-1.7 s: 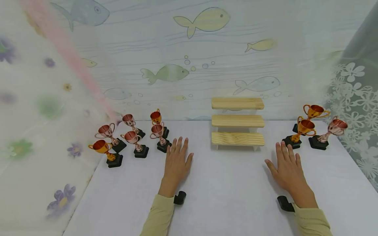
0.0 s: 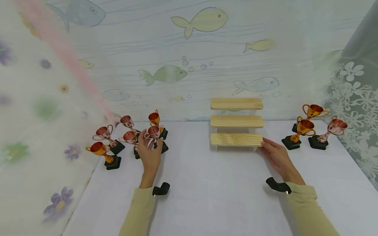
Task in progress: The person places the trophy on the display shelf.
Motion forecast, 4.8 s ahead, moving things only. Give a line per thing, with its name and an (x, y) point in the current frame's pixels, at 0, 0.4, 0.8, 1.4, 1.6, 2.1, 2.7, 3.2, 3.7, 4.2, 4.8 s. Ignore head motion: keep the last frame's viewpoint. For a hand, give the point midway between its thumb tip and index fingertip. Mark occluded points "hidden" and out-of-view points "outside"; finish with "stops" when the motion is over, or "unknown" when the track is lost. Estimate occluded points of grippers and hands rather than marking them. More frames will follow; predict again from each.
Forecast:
rose-gold trophy with black base: (157, 139) (158, 139) (158, 139) (167, 138) (173, 137) (188, 133) (210, 119) (229, 101) (243, 93) (249, 91) (255, 89)
left hand: (153, 133) (155, 133) (155, 133) (164, 131) (170, 130) (188, 125) (209, 110) (230, 92) (245, 84) (251, 79) (257, 77)

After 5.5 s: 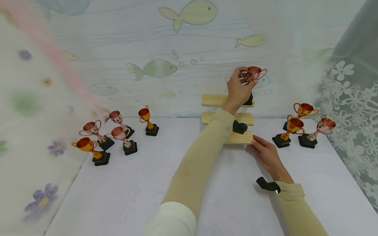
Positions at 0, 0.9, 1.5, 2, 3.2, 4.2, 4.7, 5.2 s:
rose-gold trophy with black base: (124, 141) (124, 141) (124, 141) (124, 141) (124, 139) (129, 139) (141, 140) (157, 140)
left hand: (251, 75) (231, 81) (170, 126) (124, 151) (120, 131) (127, 130) (140, 132) (156, 131)

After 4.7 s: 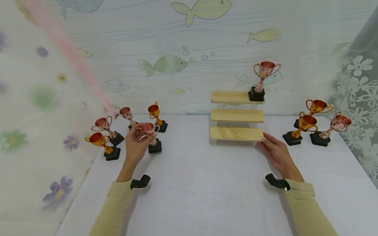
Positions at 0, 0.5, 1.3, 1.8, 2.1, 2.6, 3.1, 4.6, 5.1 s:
rose-gold trophy with black base: (151, 138) (167, 137) (191, 126) (207, 114) (214, 105) (225, 92) (230, 86) (241, 82) (242, 82)
left hand: (149, 129) (165, 128) (191, 117) (208, 104) (215, 95) (225, 80) (231, 75) (245, 69) (247, 70)

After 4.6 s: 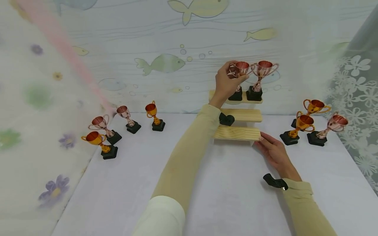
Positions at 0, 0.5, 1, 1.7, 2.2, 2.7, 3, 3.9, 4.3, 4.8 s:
left hand: (242, 69) (244, 69) (232, 79) (186, 137) (116, 147) (89, 141) (90, 139) (96, 138) stops

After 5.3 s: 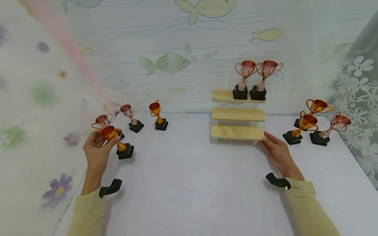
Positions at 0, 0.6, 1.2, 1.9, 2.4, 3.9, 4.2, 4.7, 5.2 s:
gold trophy with black base: (118, 142) (148, 139) (179, 132) (201, 118) (215, 95) (223, 80) stops
left hand: (112, 132) (145, 129) (177, 123) (201, 109) (216, 85) (226, 68) (226, 68) (222, 70) (198, 83)

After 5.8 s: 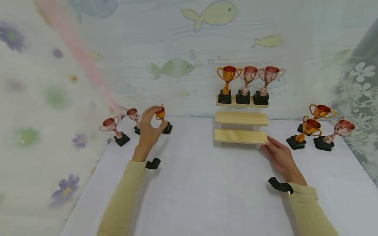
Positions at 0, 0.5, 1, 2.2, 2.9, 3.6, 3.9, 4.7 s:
gold trophy with black base: (163, 120) (163, 120) (163, 120) (163, 120) (167, 121) (177, 121) (183, 120) (213, 118)
left hand: (163, 115) (156, 119) (158, 115) (160, 112) (164, 112) (174, 113) (180, 112) (211, 110)

